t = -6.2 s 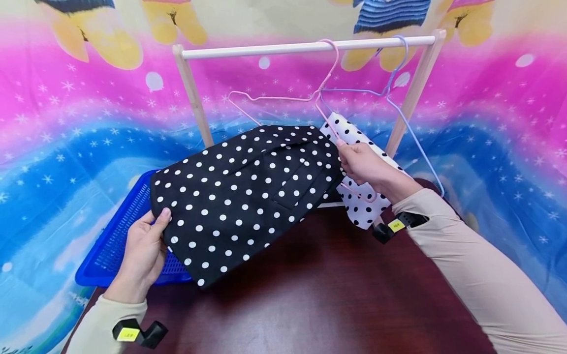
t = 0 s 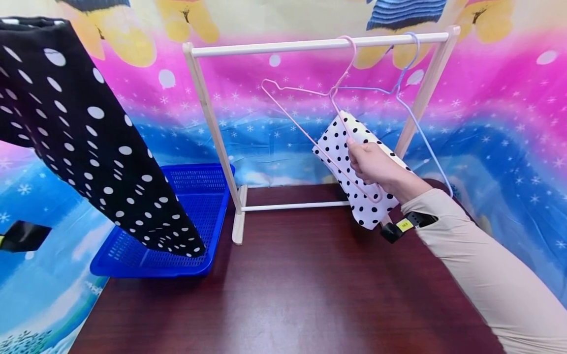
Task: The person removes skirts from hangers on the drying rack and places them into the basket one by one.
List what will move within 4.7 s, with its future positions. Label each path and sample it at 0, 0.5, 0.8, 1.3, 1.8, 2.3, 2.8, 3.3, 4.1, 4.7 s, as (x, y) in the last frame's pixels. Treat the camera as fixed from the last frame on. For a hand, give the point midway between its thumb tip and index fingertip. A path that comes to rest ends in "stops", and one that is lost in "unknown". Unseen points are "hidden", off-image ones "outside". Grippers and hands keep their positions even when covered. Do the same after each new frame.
black skirt with white polka dots: hidden hidden hidden (121, 172) (137, 178) (143, 183) (148, 185) (155, 185) (169, 184) (179, 188)
pink wire hanger: (326, 117) (327, 117) (326, 117) (327, 117) (327, 117) (322, 117) (319, 116) (315, 117) (312, 116) hidden
right hand: (356, 152) (357, 152) (357, 152) (357, 152) (357, 152) (352, 152) (349, 151) (346, 151) (343, 152) unknown

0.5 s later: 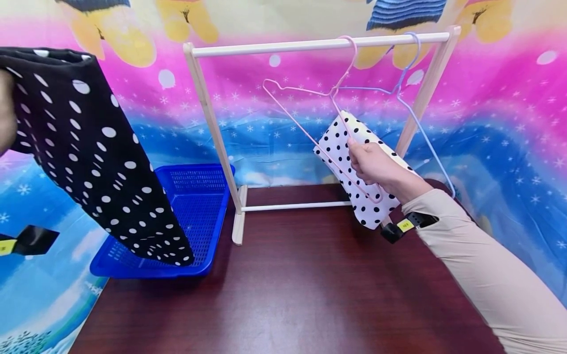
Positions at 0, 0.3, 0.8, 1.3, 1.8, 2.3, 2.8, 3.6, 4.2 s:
black skirt with white polka dots: hidden hidden (121, 172) (137, 178) (143, 183) (147, 185) (155, 185) (169, 184) (179, 188)
pink wire hanger: (327, 117) (326, 117) (327, 117) (327, 117) (322, 117) (318, 116) (315, 117) (312, 116) hidden
right hand: (357, 152) (357, 152) (357, 152) (357, 152) (352, 152) (349, 151) (346, 151) (343, 152) unknown

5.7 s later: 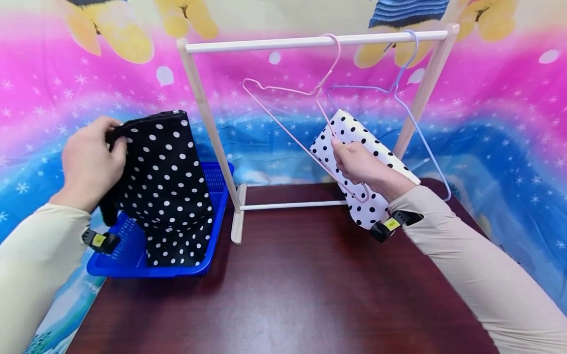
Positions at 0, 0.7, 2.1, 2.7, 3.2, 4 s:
black skirt with white polka dots: (167, 187) (186, 204) (183, 213) (179, 220) (186, 227) (182, 238)
left hand: (124, 130) (169, 170) (176, 173) (192, 177) (198, 179) (207, 218)

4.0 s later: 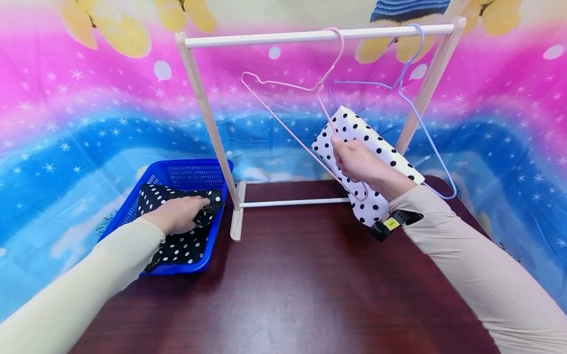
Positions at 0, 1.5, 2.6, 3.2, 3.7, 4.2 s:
black skirt with white polka dots: (182, 236) (181, 227) hidden (165, 213) stops
pink wire hanger: (313, 112) (291, 113) (285, 114) (282, 114) (276, 116) (272, 116)
left hand: (206, 215) (177, 221) unknown
right hand: (341, 151) (321, 152) (315, 153) (312, 152) (306, 153) (302, 153)

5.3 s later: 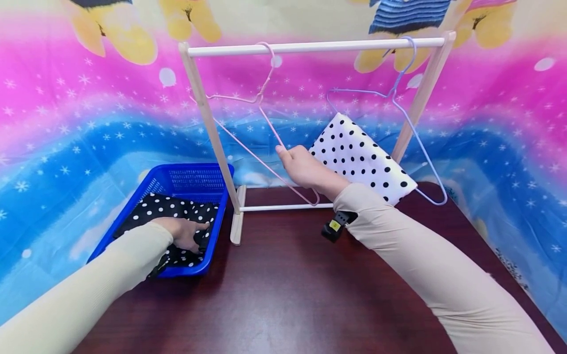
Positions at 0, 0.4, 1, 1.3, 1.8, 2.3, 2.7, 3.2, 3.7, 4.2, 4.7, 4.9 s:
pink wire hanger: (257, 123) (250, 125) (243, 124) (244, 124) (253, 124) (255, 124) (257, 126) stops
left hand: (205, 240) (204, 240) (204, 241) (204, 238) (209, 217) (215, 207) (220, 205) (225, 201) (227, 202) (230, 202) (236, 201) (239, 202)
right hand: (286, 159) (280, 159) (273, 159) (275, 159) (277, 161) (275, 162) (278, 161) (284, 159) (288, 162) (292, 160) (303, 159) (307, 156)

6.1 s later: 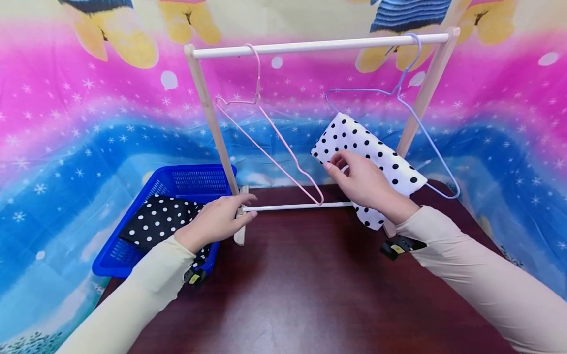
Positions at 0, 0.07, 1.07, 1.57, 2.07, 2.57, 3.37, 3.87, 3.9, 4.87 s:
light blue wire hanger: (398, 110) (398, 110) (398, 110) (398, 110) (398, 110) (398, 110) (401, 113) (396, 114) (396, 114) (381, 115)
white skirt with black polka dots: (369, 160) (369, 160) (369, 160) (369, 160) (369, 160) (369, 160) (369, 160) (374, 173) (372, 173) (354, 172)
left hand: (260, 207) (261, 207) (283, 211) (294, 215) (304, 220) (313, 224) (324, 228) (326, 229) (326, 229) (331, 218)
right hand: (330, 166) (331, 166) (359, 145) (379, 127) (411, 112) (421, 111) (418, 127) (417, 134) (416, 135) (401, 138)

